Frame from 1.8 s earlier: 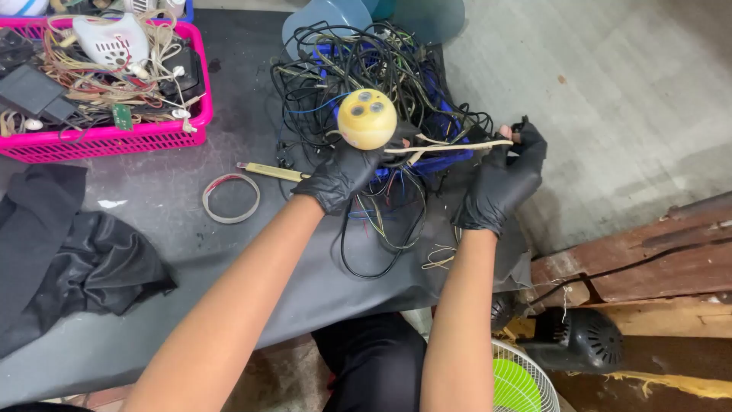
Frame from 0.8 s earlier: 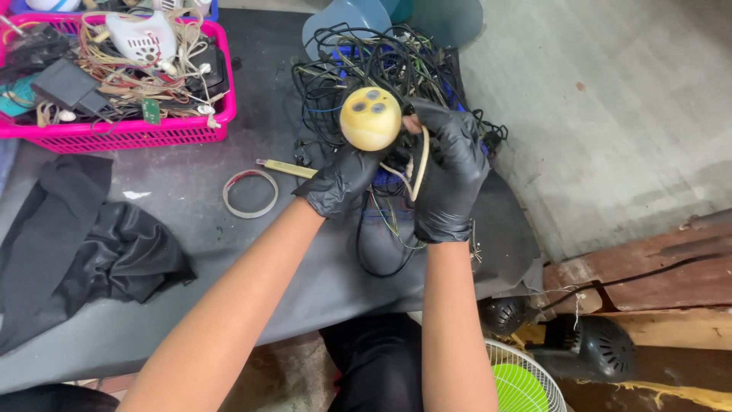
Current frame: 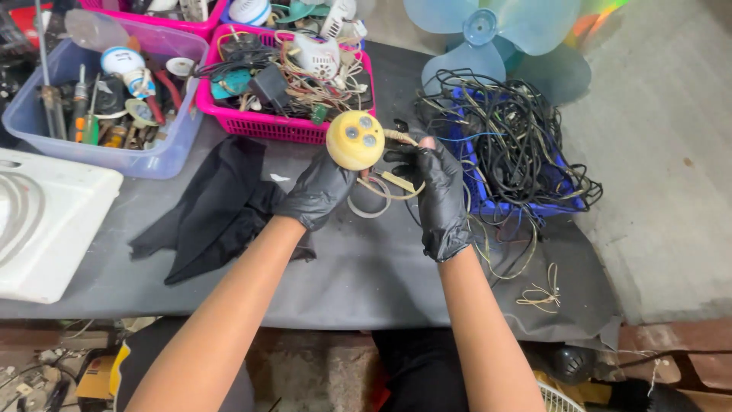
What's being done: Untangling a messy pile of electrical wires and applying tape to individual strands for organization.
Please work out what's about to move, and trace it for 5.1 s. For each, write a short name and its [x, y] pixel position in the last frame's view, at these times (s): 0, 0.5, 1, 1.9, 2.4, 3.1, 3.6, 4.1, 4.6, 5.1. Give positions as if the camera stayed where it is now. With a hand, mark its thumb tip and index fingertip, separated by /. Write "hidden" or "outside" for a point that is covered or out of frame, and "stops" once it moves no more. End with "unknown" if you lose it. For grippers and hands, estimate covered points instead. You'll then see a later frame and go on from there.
yellow round device with cream cord: [356, 140] [371, 160] [364, 125] [360, 146] [349, 138] [342, 137] [315, 102] [314, 133] [338, 144] [318, 134]
left hand: [373, 165]/[363, 153] [366, 177]/[358, 161] [377, 150]/[355, 89] [372, 174]/[355, 116] [361, 168]/[348, 102] [356, 165]/[341, 105] [325, 120]/[296, 67] [326, 138]/[310, 109] [369, 172]/[364, 124] [346, 157]/[347, 147]
right hand: [423, 139]/[403, 136] [345, 191]/[371, 137] [361, 129]/[370, 121] [367, 127]/[367, 121] [377, 135]/[370, 137] [350, 148]/[355, 140] [316, 201]/[321, 175] [389, 133]/[381, 142] [409, 132]/[394, 127] [360, 152]/[357, 137]

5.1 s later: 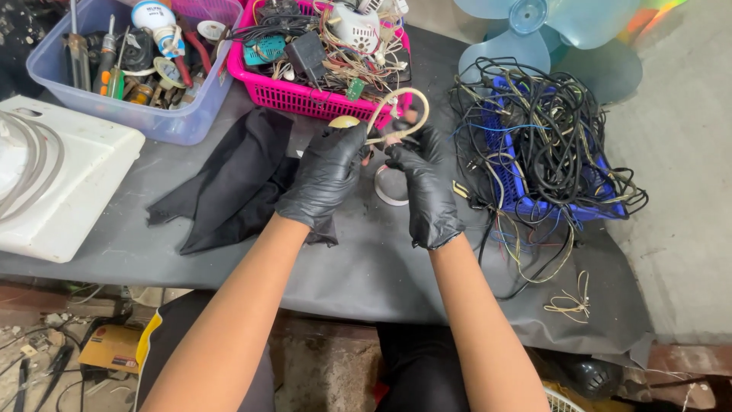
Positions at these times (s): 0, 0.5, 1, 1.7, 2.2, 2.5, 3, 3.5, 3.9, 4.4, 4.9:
yellow round device with cream cord: [347, 126] [358, 139] [360, 140] [351, 159] [373, 158] [373, 156] [359, 131] [366, 137] [369, 153] [360, 167] [358, 154]
thin white tape roll: [392, 184] [392, 184] [392, 184] [392, 184] [392, 184] [392, 184] [399, 191] [405, 183] [408, 177] [418, 166] [413, 175]
left hand: [372, 152]/[375, 142] [367, 155]/[369, 114] [371, 147]/[387, 113] [342, 145]/[365, 126] [353, 155]/[369, 147] [371, 155]/[360, 163] [321, 143]/[343, 137] [362, 137]/[361, 129] [361, 151]/[367, 125] [361, 175]/[369, 132] [360, 161]/[367, 145]
right hand: [388, 148]/[386, 133] [401, 135]/[407, 135] [378, 136]/[390, 129] [363, 155]/[365, 143] [367, 161]/[370, 149] [375, 170]/[378, 146] [414, 184]/[416, 168] [395, 185]/[393, 176] [425, 164]/[418, 163] [443, 159]/[431, 159] [431, 163]/[423, 166]

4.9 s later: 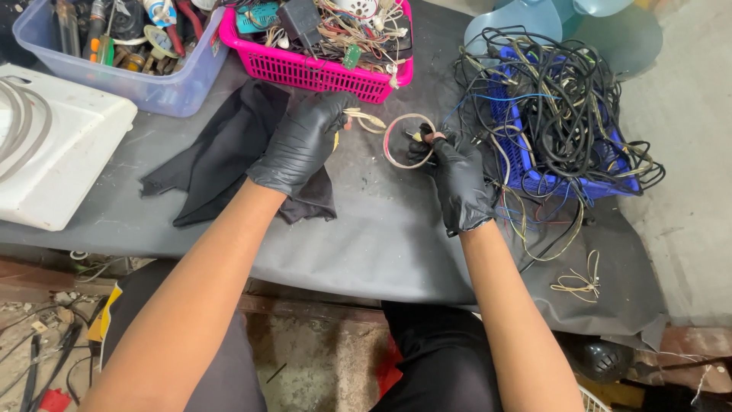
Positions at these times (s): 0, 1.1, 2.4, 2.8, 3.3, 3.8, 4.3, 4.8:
yellow round device with cream cord: [352, 119] [370, 127] [377, 122] [373, 118] [368, 121] [362, 122] [376, 136] [393, 142]
thin white tape roll: [409, 141] [396, 162] [430, 106] [410, 94] [392, 92] [390, 91] [395, 85] [388, 118]
left hand: [354, 126]/[361, 110] [364, 135]/[362, 143] [350, 131]/[347, 133] [343, 132]/[344, 128] [353, 130]/[351, 118] [365, 133]/[362, 113] [370, 132]/[372, 127] [369, 138]/[378, 126]
right hand: [432, 133]/[424, 137] [376, 125]/[384, 133] [420, 147]/[411, 125] [410, 121]/[400, 110] [387, 125]/[400, 125] [383, 124]/[384, 115] [388, 120]/[377, 109] [386, 117]/[395, 101]

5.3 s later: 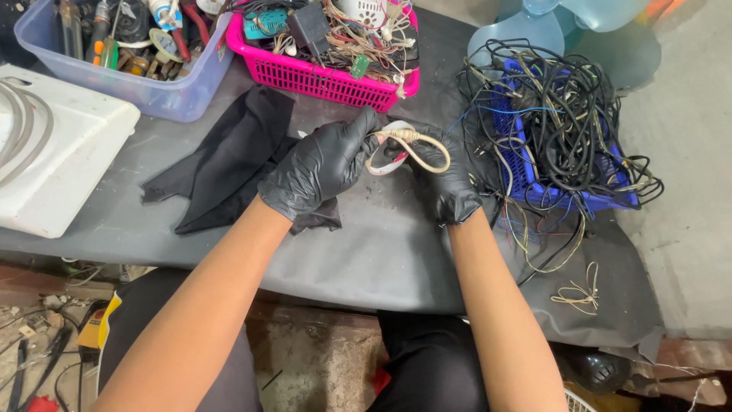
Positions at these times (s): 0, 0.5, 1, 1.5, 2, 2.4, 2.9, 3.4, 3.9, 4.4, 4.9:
yellow round device with cream cord: [406, 138] [394, 121] [388, 127] [383, 133] [391, 148] [355, 178] [361, 179] [361, 181] [355, 175] [365, 176] [365, 178]
thin white tape roll: [390, 148] [387, 154] [399, 158] [404, 101] [389, 113] [396, 114] [397, 117] [388, 124] [381, 142] [416, 152] [425, 129]
left hand: [367, 149]/[375, 113] [368, 134]/[370, 103] [363, 144]/[373, 106] [358, 149]/[386, 108] [371, 145]/[382, 125] [369, 142]/[377, 108] [398, 142]/[394, 100] [391, 145]/[385, 105] [379, 128]/[371, 90] [373, 149]/[388, 128] [383, 150]/[385, 157]
right hand: [411, 142]/[402, 122] [362, 165]/[363, 137] [376, 171]/[374, 159] [400, 154]/[395, 143] [397, 166]/[405, 109] [434, 139]/[434, 110] [378, 158]/[387, 140] [377, 151]/[381, 146] [374, 151]/[370, 159] [414, 139]/[409, 127] [395, 147]/[412, 107]

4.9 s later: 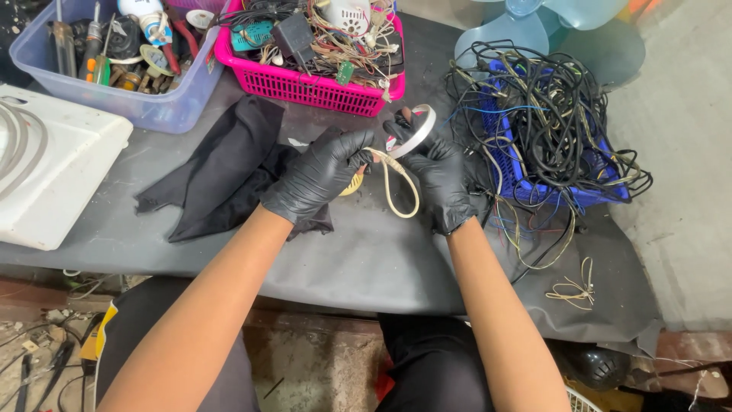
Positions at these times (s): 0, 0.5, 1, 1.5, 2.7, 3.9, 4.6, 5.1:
thin white tape roll: [411, 130] [381, 125] [378, 133] [378, 142] [376, 145] [361, 150] stops
left hand: [369, 153]/[372, 160] [373, 131]/[379, 134] [374, 127]/[375, 124] [366, 133]/[369, 120] [366, 126]/[360, 125] [358, 119]/[356, 114] [352, 120]/[364, 127] [353, 119]/[362, 114]
right hand: [382, 149]/[397, 110] [360, 162]/[373, 139] [359, 152]/[370, 140] [363, 148]/[371, 138] [359, 156]/[365, 144] [348, 186]/[354, 181] [360, 172]/[364, 173] [364, 173]/[366, 175]

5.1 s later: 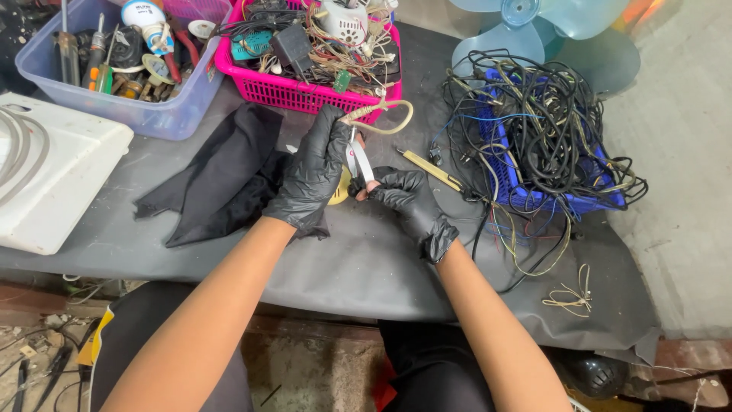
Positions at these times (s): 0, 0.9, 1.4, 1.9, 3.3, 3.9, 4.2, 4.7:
yellow utility knife: [431, 169] [431, 169] [431, 169] [431, 169] [431, 169] [421, 164] [420, 163] [447, 132]
left hand: [347, 127]/[357, 122] [341, 126]/[352, 130] [342, 143]/[336, 116] [339, 145]/[341, 126] [335, 145]/[334, 114] [357, 146]/[353, 115] [353, 147]/[350, 116] [359, 144]/[351, 114]
right hand: [359, 180]/[361, 182] [372, 181]/[362, 191] [367, 172]/[366, 180] [374, 172]/[372, 180] [396, 167]/[389, 178] [420, 167]/[422, 156] [417, 176]/[427, 159] [460, 141]/[448, 143]

